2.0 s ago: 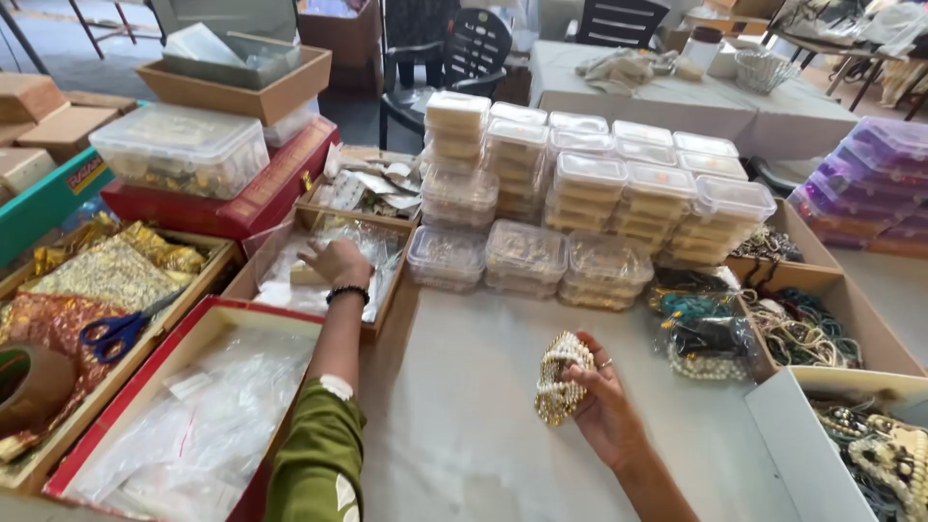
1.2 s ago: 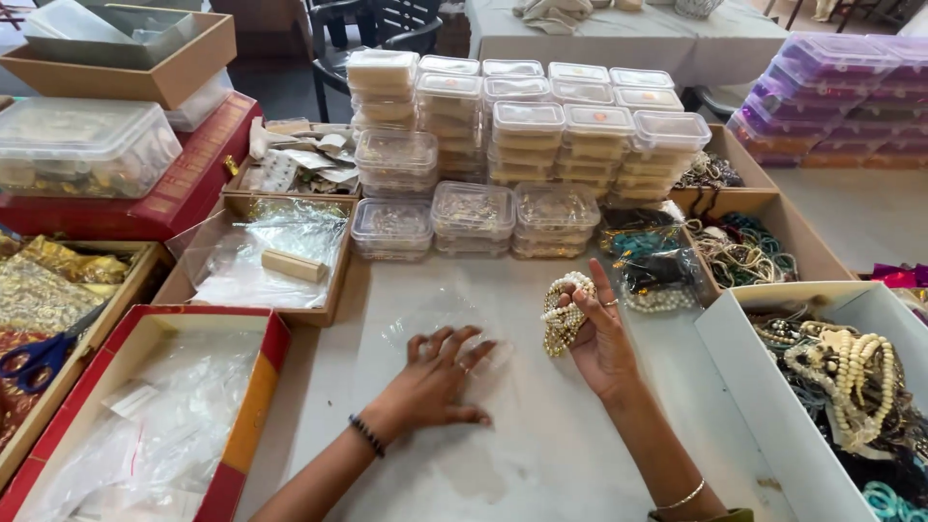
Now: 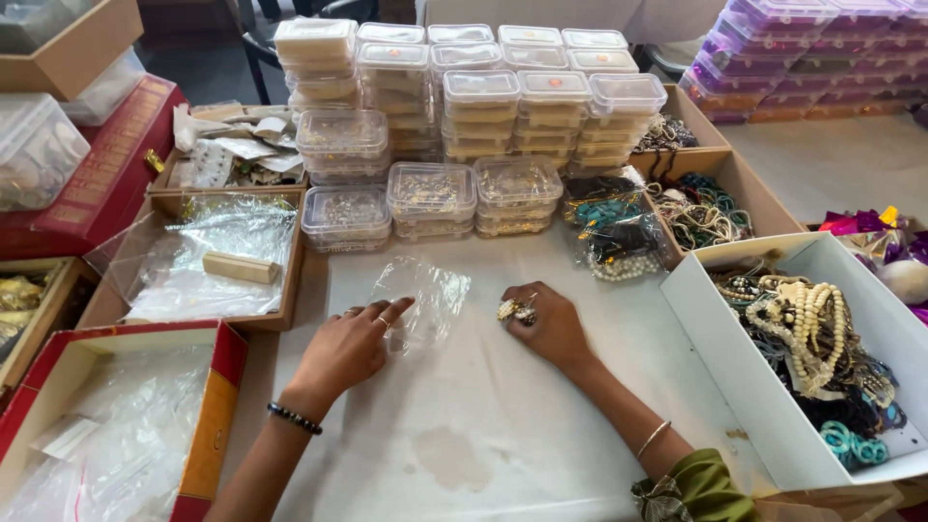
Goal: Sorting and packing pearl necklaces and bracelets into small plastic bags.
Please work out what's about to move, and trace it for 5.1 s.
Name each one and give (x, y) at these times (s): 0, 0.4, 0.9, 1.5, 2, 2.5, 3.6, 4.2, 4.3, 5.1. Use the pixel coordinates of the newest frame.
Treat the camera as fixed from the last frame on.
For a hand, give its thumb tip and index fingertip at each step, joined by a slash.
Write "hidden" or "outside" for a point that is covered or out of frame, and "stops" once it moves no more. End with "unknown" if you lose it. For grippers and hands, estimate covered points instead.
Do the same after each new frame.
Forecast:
white pearl and gold bead bunch: (518, 310) (538, 308) (495, 296) (451, 345) (463, 350) (461, 332) (450, 336) (435, 316) (435, 317) (414, 301)
left hand: (370, 344)/(408, 299) (394, 351)/(398, 340) (448, 357)/(445, 352) (445, 353)/(450, 338) (452, 336)/(454, 331) (453, 343)/(452, 330) (415, 366)/(423, 354) (416, 357)/(415, 344) (411, 356)/(414, 342) (414, 363)/(422, 352)
right hand: (511, 320)/(508, 298) (530, 301)/(528, 283) (490, 278)/(492, 254) (454, 358)/(446, 317) (470, 425)/(460, 367) (443, 405)/(452, 373) (463, 388)/(455, 354) (464, 389)/(450, 353) (465, 397)/(454, 357) (470, 371)/(455, 340)

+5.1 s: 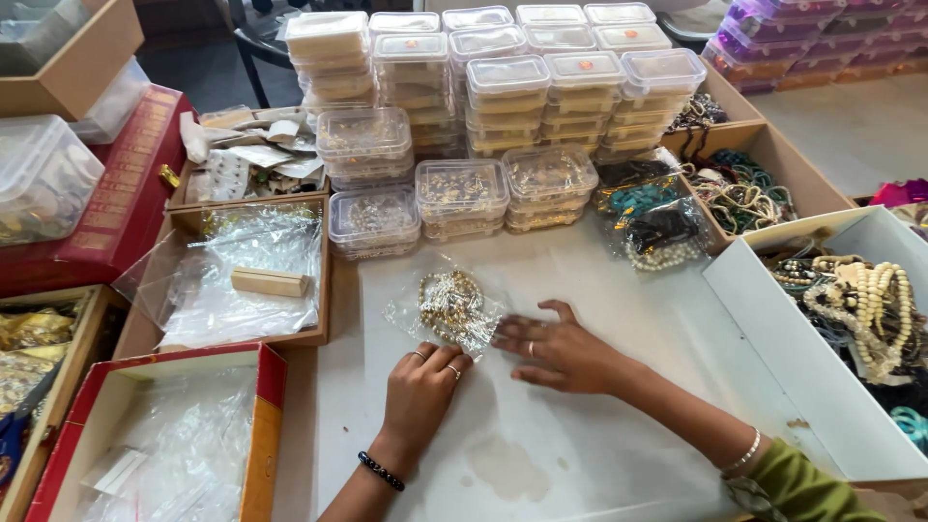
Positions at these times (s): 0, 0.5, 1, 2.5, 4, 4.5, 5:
white pearl and gold bead bunch: (452, 306) (436, 322) (462, 325) (498, 316) (496, 337) (493, 340) (497, 345)
small clear plastic bag: (447, 309) (445, 330) (455, 323) (499, 291) (495, 315) (490, 321) (493, 324)
left hand: (458, 370)/(465, 358) (470, 401)/(478, 392) (470, 375)/(469, 356) (490, 352)/(484, 337) (462, 335)/(474, 319) (462, 338)/(478, 322) (469, 341)/(484, 329)
right hand: (517, 376)/(496, 344) (481, 403)/(455, 344) (529, 363)/(520, 342) (529, 334)/(524, 310) (506, 302)/(494, 274) (510, 321)/(485, 299) (540, 344)/(526, 333)

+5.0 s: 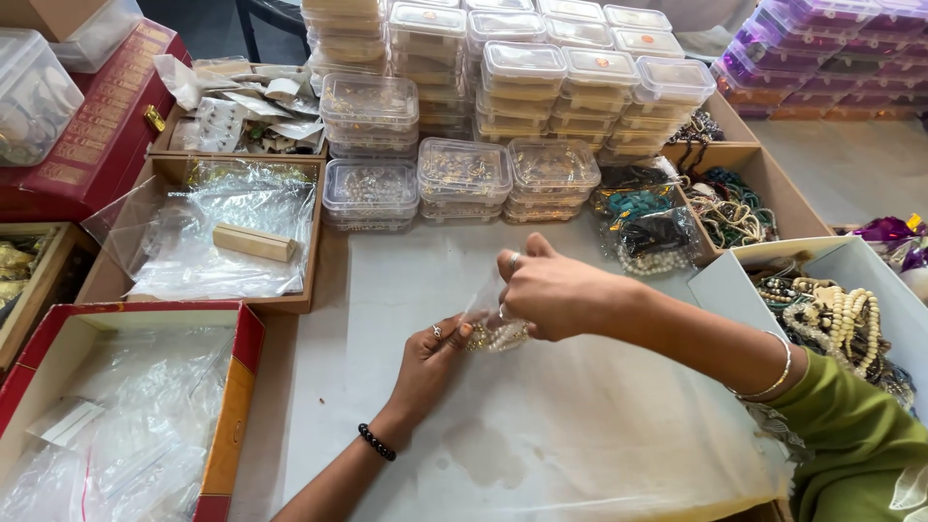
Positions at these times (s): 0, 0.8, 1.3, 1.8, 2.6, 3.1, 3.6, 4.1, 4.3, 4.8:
white pearl and gold bead bunch: (496, 334) (508, 331) (521, 341) (513, 328) (521, 322) (522, 322) (539, 320) (547, 322) (546, 322) (646, 194)
small clear plastic bag: (494, 312) (514, 311) (517, 310) (509, 301) (513, 298) (519, 294) (535, 303) (543, 317) (543, 317) (644, 192)
left hand: (468, 326)/(483, 317) (467, 327)/(488, 324) (460, 314)/(484, 311) (459, 313)/(479, 306) (461, 309)/(447, 298) (462, 312)/(458, 296) (476, 315)/(468, 307) (481, 315)/(476, 317) (479, 315)/(476, 318) (494, 332)/(498, 325)
right hand: (540, 336)/(527, 324) (558, 289)/(525, 282) (538, 312)/(542, 270) (529, 304)/(527, 302) (550, 299)/(556, 309) (550, 301)/(562, 317) (569, 304)/(586, 315) (564, 290)/(565, 295) (565, 286)/(562, 291) (670, 160)/(669, 169)

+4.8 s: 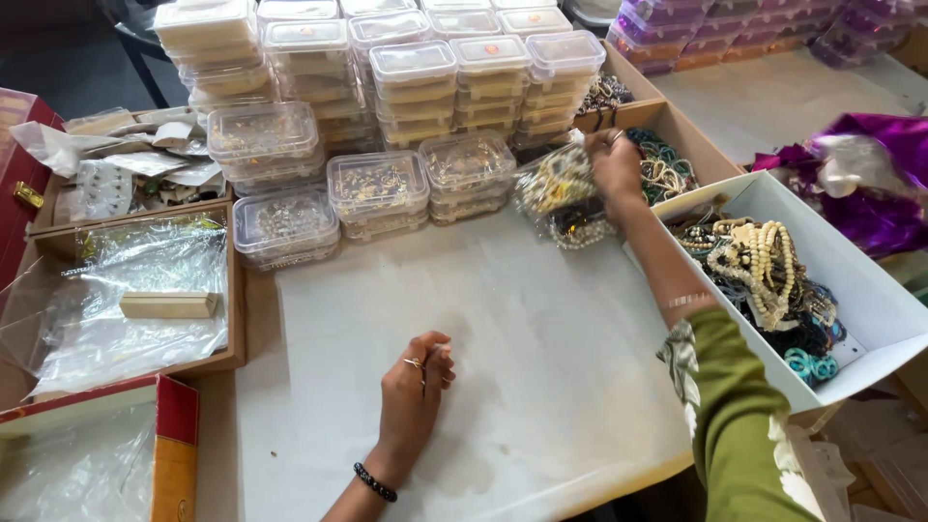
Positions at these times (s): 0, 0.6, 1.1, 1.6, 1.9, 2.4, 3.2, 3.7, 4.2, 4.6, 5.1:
white pearl and gold bead bunch: (557, 180) (563, 173) (578, 170) (571, 178) stops
small clear plastic bag: (557, 177) (560, 170) (576, 167) (568, 175) stops
cream bead necklace: (755, 262) (755, 262) (755, 262) (760, 271) (793, 265) (740, 271) (476, 303) (462, 306) (475, 329) (446, 334) (453, 335)
left hand: (440, 348)/(443, 340) (443, 348)/(450, 344) (440, 345)/(447, 340) (437, 342)/(444, 338) (431, 342)/(433, 330) (433, 339)/(438, 329) (398, 329)/(395, 302) (441, 363)/(441, 325) (361, 323)/(368, 323) (371, 343)/(371, 333) (381, 352)/(380, 348)
right hand: (585, 136)/(587, 143) (573, 138)/(589, 139) (601, 126)/(609, 140) (716, 247)/(734, 219) (779, 243)/(772, 211) (722, 241)/(715, 216) (510, 273)/(499, 255) (523, 340)/(512, 338) (546, 271)/(534, 275) (515, 302)/(511, 303) (520, 289)/(523, 305)

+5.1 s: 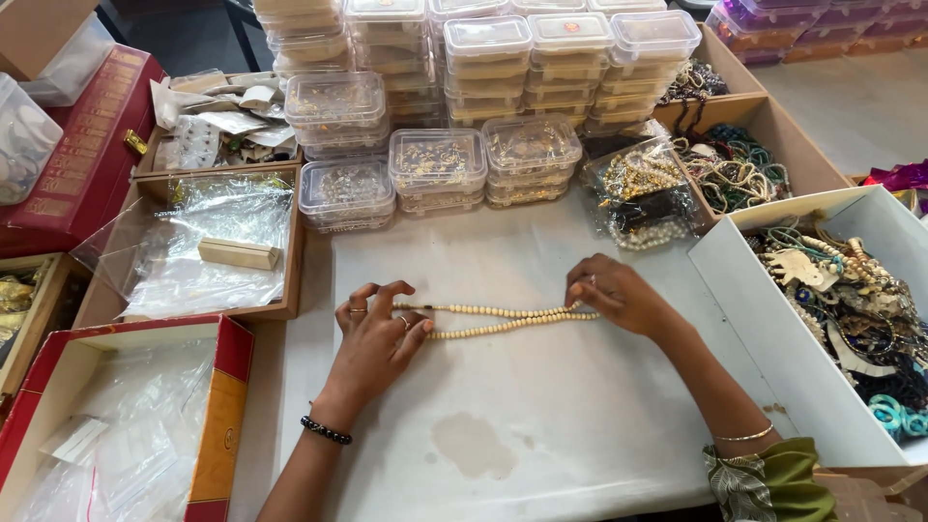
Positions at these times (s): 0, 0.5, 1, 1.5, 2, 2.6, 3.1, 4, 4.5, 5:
cream bead necklace: (497, 319) (481, 283) (499, 346) (494, 338) (508, 341) (508, 341) (517, 283) (518, 318) (471, 292) (446, 276)
left hand: (425, 325)/(425, 322) (447, 341)/(448, 300) (463, 365)/(462, 356) (480, 381)/(477, 365) (436, 324)/(437, 305) (412, 313)/(420, 298) (396, 307)/(400, 289) (394, 306)/(396, 290) (402, 310)/(404, 297) (433, 333)/(431, 299)
right hand: (573, 285)/(574, 300) (551, 315)/(551, 308) (540, 340)/(538, 330) (543, 314)/(523, 283) (548, 405)/(516, 419) (516, 353)/(502, 332) (509, 362)/(493, 341) (520, 367)/(560, 319) (490, 307)/(532, 290) (438, 302)/(426, 287)

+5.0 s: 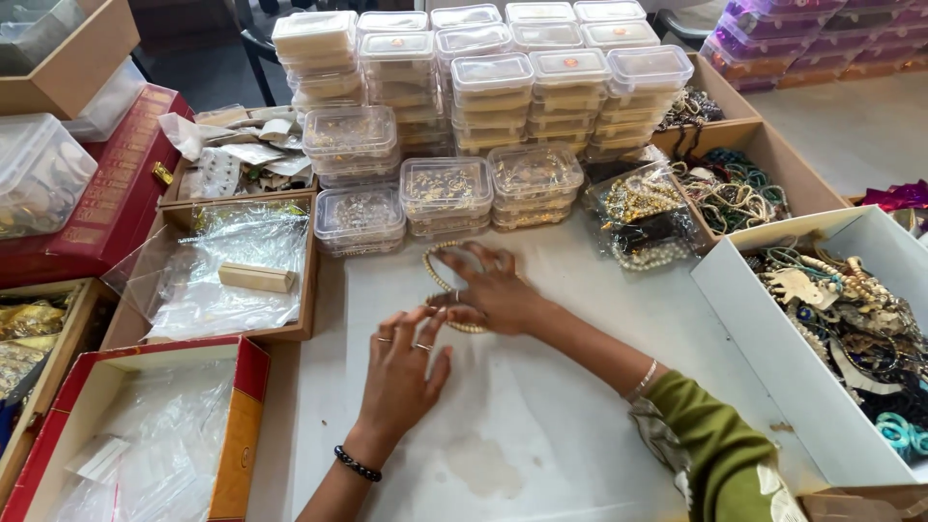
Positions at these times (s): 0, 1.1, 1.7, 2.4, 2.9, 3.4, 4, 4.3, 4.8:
cream bead necklace: (454, 293) (506, 322) (505, 316) (498, 332) (494, 328) stops
left hand: (442, 347)/(440, 315) (416, 340)/(408, 337) (412, 355)/(411, 348) (396, 357)/(397, 327) (390, 349)/(389, 339) (396, 349)/(403, 319) (391, 346)/(394, 310) stops
right hand: (447, 318)/(435, 305) (589, 287)/(594, 283) (591, 279)/(607, 291) (578, 312)/(589, 299) (588, 303)/(595, 295) (588, 306)/(592, 296) (603, 311)/(605, 306) (606, 319)/(601, 306) (598, 320)/(595, 303)

